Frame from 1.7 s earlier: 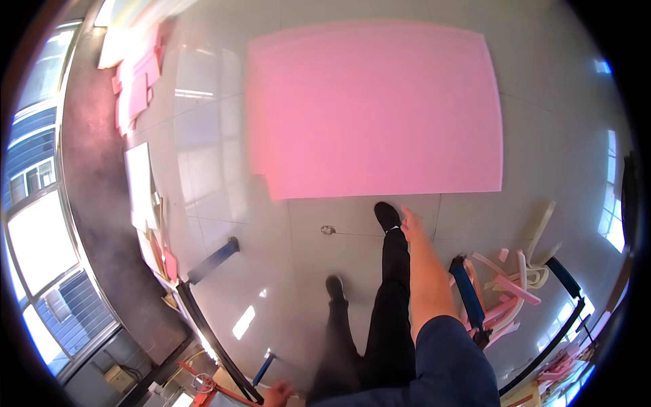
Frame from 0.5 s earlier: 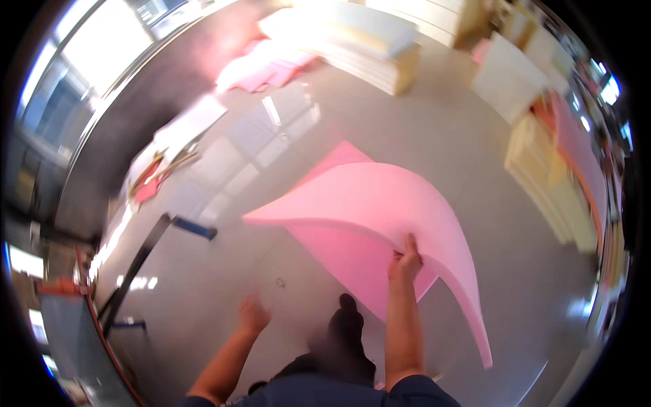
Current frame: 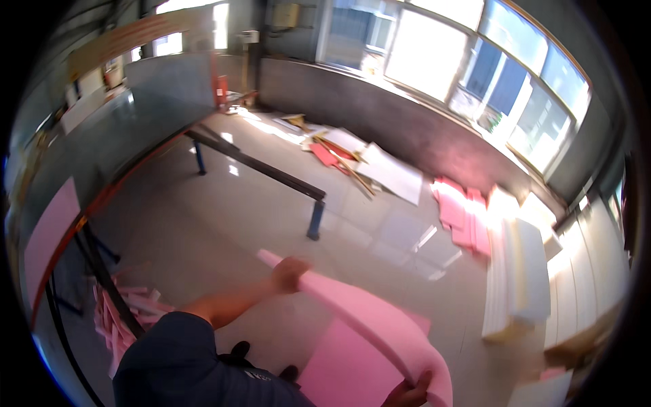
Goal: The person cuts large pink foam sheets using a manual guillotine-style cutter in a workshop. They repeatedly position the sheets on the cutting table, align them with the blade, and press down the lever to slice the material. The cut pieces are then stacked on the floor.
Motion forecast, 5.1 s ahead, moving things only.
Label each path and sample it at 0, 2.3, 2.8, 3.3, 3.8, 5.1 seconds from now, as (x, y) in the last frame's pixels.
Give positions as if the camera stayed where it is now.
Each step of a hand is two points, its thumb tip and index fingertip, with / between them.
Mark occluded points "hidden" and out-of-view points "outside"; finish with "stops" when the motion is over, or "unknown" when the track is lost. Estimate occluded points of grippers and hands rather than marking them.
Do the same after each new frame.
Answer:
large pink foam sheet: (374, 321) (112, 61) (131, 118) (140, 118) (150, 117) (146, 127)
left hand: (304, 286)/(309, 267) (58, 97)/(51, 92) (98, 174)/(99, 183) (96, 174)/(98, 178) (107, 161)/(107, 164) (117, 168)/(118, 169)
right hand: (429, 369)/(429, 362) (150, 45)/(148, 43) (153, 127)/(156, 128) (167, 120)/(172, 122) (180, 122)/(183, 125) (189, 125)/(192, 127)

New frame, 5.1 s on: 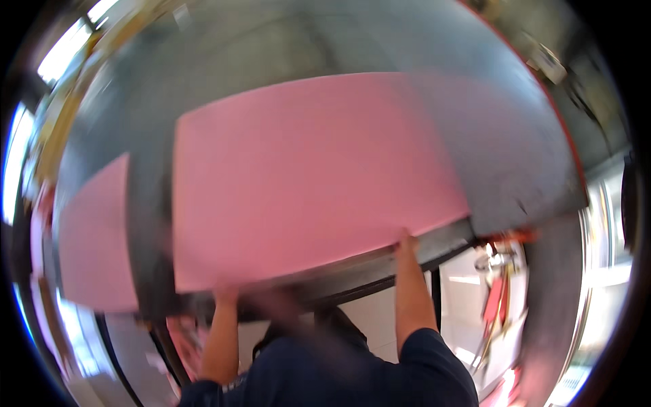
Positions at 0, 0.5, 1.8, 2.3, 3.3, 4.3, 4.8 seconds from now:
large pink foam sheet: (310, 175) (285, 187) (317, 183) (308, 179) (255, 183) (268, 167) (268, 163)
gray metal sliding cutting table: (214, 71) (214, 71) (214, 71) (214, 71) (214, 71) (167, 117) (169, 111)
left hand: (220, 271)/(221, 264) (234, 273)/(240, 275) (210, 274)/(214, 278) (194, 281)/(195, 281) (195, 265)/(198, 261) (181, 231)/(176, 219) (184, 229)/(182, 217)
right hand: (402, 226)/(404, 229) (408, 228)/(404, 234) (382, 236)/(379, 241) (387, 239)/(386, 243) (252, 264)/(258, 247) (249, 275)/(259, 257) (248, 272)/(260, 255)

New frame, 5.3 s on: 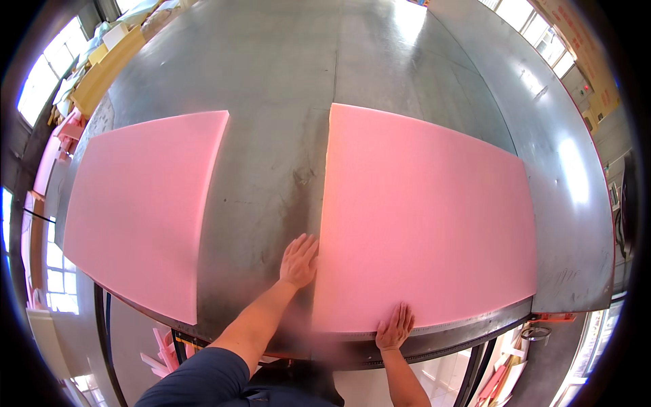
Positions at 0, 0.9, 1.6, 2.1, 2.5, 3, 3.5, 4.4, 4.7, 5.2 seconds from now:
large pink foam sheet: (431, 219) (432, 220) (433, 219) (431, 219) (431, 220) (434, 221) (436, 222) (443, 230) (443, 234) (442, 241)
gray metal sliding cutting table: (325, 107) (340, 97) (347, 96) (357, 97) (359, 98) (355, 99) (367, 100) (370, 105) (362, 104) (361, 111)
left hand: (319, 257)/(317, 241) (317, 249)/(317, 236) (319, 244)/(321, 231) (323, 243)/(324, 230) unknown

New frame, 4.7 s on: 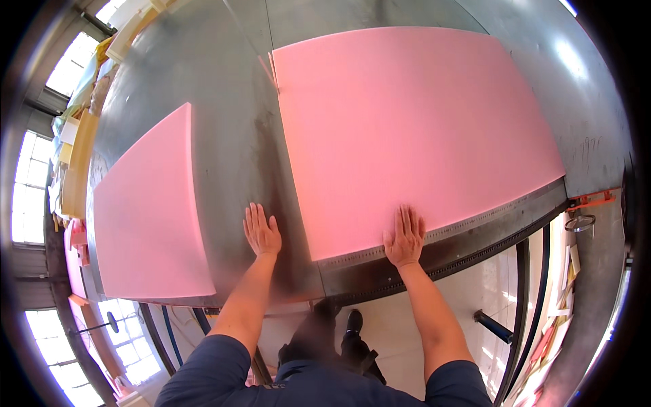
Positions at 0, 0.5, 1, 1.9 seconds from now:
large pink foam sheet: (414, 137) (414, 144) (414, 151) (419, 174)
gray metal sliding cutting table: (270, 54) (269, 64) (267, 75) (272, 108)

